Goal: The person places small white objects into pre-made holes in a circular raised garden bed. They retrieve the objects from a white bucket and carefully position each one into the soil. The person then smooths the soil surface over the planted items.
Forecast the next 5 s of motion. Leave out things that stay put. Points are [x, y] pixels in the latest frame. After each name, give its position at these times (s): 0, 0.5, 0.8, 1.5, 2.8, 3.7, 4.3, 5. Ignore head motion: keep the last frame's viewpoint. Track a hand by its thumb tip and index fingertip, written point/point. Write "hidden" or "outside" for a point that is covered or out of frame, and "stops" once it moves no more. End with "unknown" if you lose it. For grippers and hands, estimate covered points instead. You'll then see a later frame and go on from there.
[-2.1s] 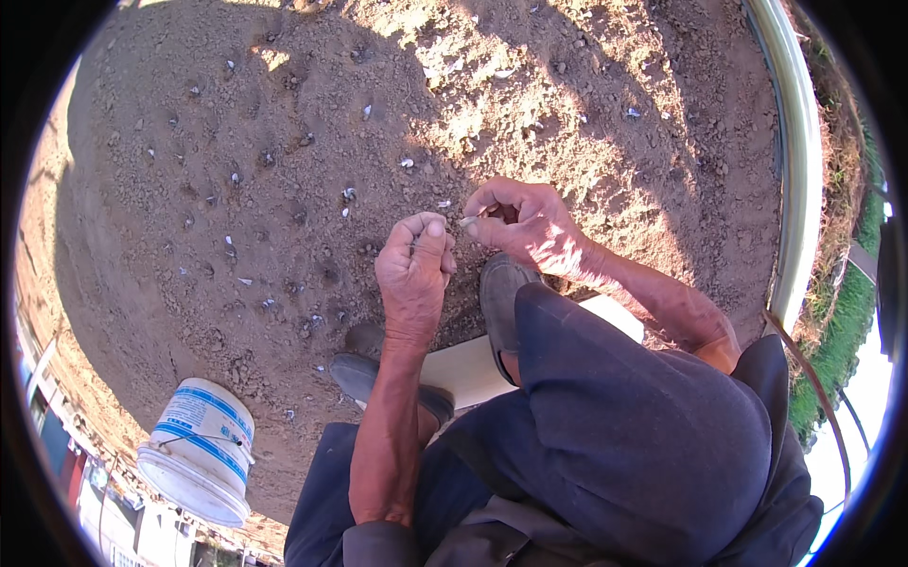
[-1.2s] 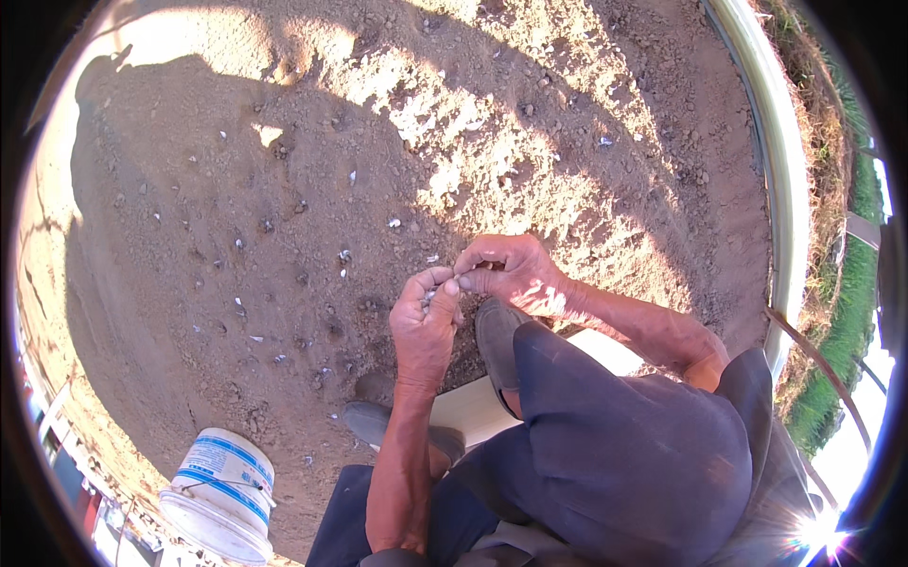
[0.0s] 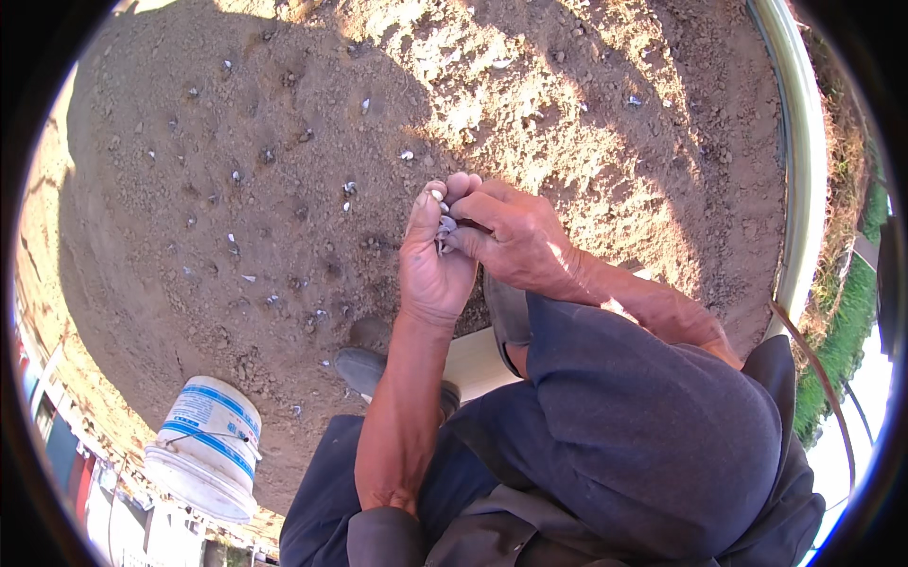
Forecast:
handful of garlic cloves: [444, 227] [455, 237] [449, 239] [415, 238] [409, 193] [442, 207] [432, 202] [433, 198]
garlic clove: hidden [456, 219] [452, 221] outside hidden hidden hidden hidden
garlic clove: hidden hidden hidden hidden [431, 184] [520, 190] outside hidden
left hand: [424, 200]/[439, 190] [435, 201]/[450, 192] [431, 207]/[443, 197] [396, 207]/[404, 203] [381, 176]/[395, 167] [415, 185]/[428, 178] [417, 169]/[427, 171] [423, 174]/[430, 174]
right hand: [458, 237]/[461, 215] [472, 227]/[476, 215] [468, 228]/[472, 217] outside [502, 53]/[504, 45] [498, 204]/[488, 193] outside outside

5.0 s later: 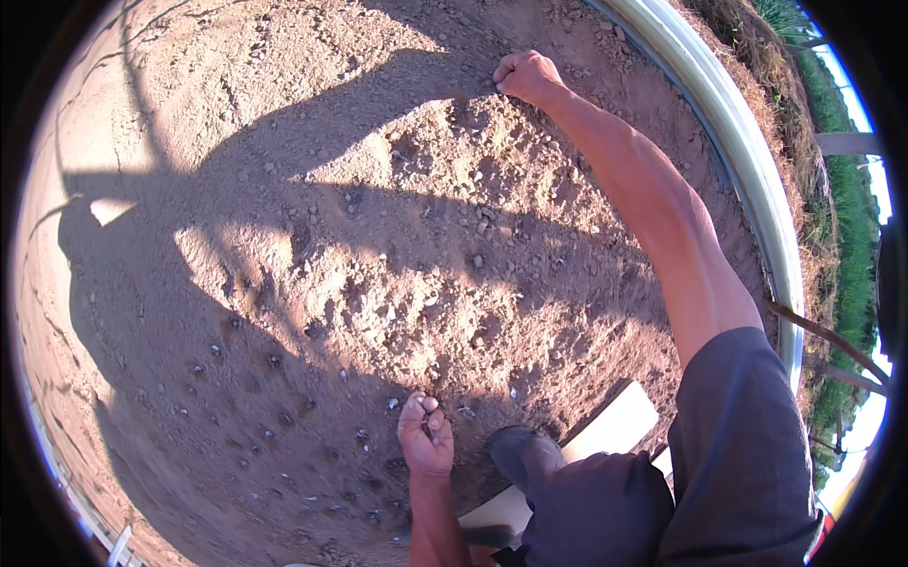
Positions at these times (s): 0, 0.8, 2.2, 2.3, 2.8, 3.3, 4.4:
left hand: [411, 402]/[417, 399] [417, 407]/[426, 406] outside outside outside outside [225, 435]/[201, 442]
right hand: [499, 84]/[496, 77] [468, 293]/[461, 288] [489, 453]/[476, 454] [499, 447]/[484, 450] [505, 442]/[495, 440] [501, 447]/[491, 447] [592, 425]/[591, 414]

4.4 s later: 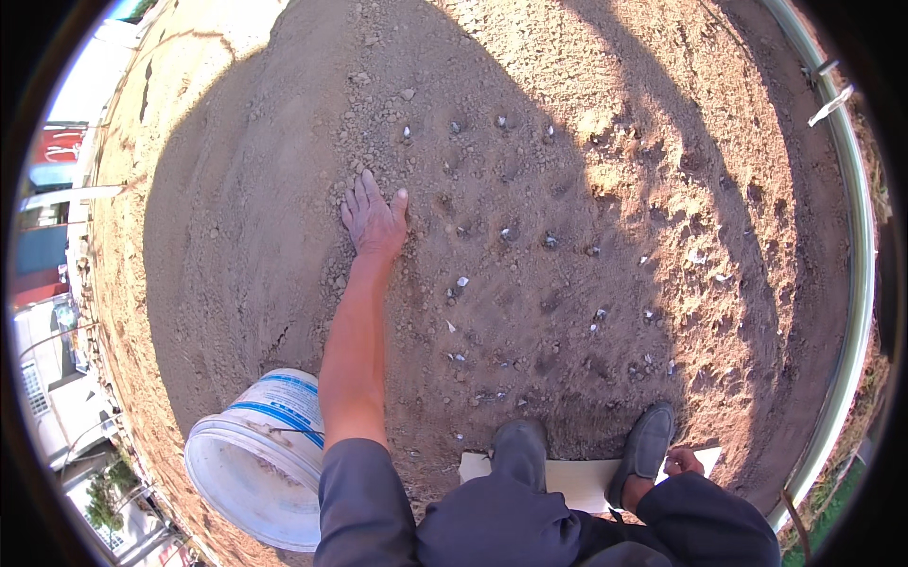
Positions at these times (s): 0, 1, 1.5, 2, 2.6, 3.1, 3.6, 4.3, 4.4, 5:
left hand: [403, 195]/[362, 174] [466, 273]/[434, 235] [438, 338]/[400, 311] [573, 405]/[584, 368] [459, 325]/[434, 294] stops
right hand: [666, 465]/[669, 457] [664, 463]/[667, 458] [665, 460]/[667, 454] [663, 458]/[667, 451] [606, 434]/[605, 402] [646, 339]/[673, 306] [545, 328]/[556, 287] [643, 312]/[646, 307] [640, 314]/[642, 310] [623, 311]/[634, 291]

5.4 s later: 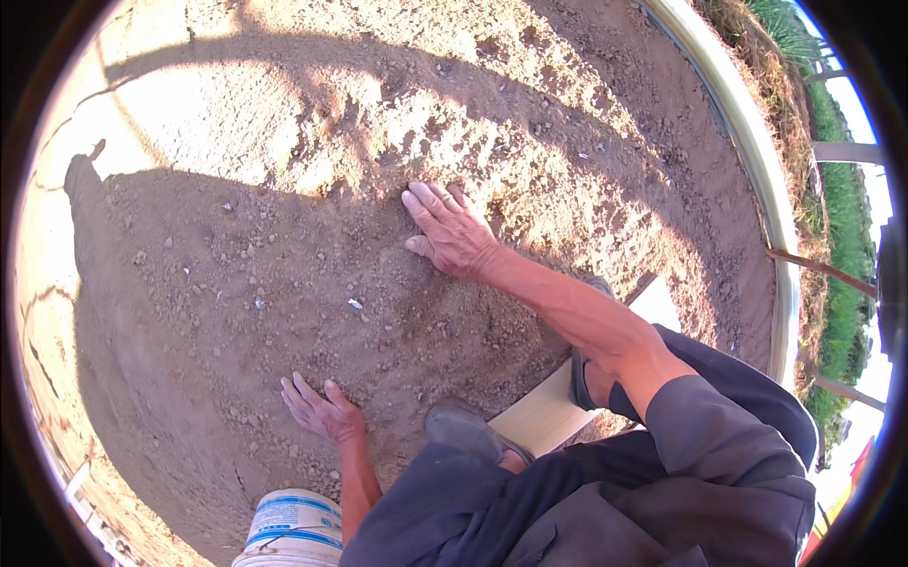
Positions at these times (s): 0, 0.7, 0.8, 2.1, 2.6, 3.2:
right hand: [410, 243]/[413, 195] [404, 166]/[419, 126] [412, 155]/[428, 116] [503, 110]/[520, 80] [512, 109]/[521, 78] [526, 189]/[510, 144]

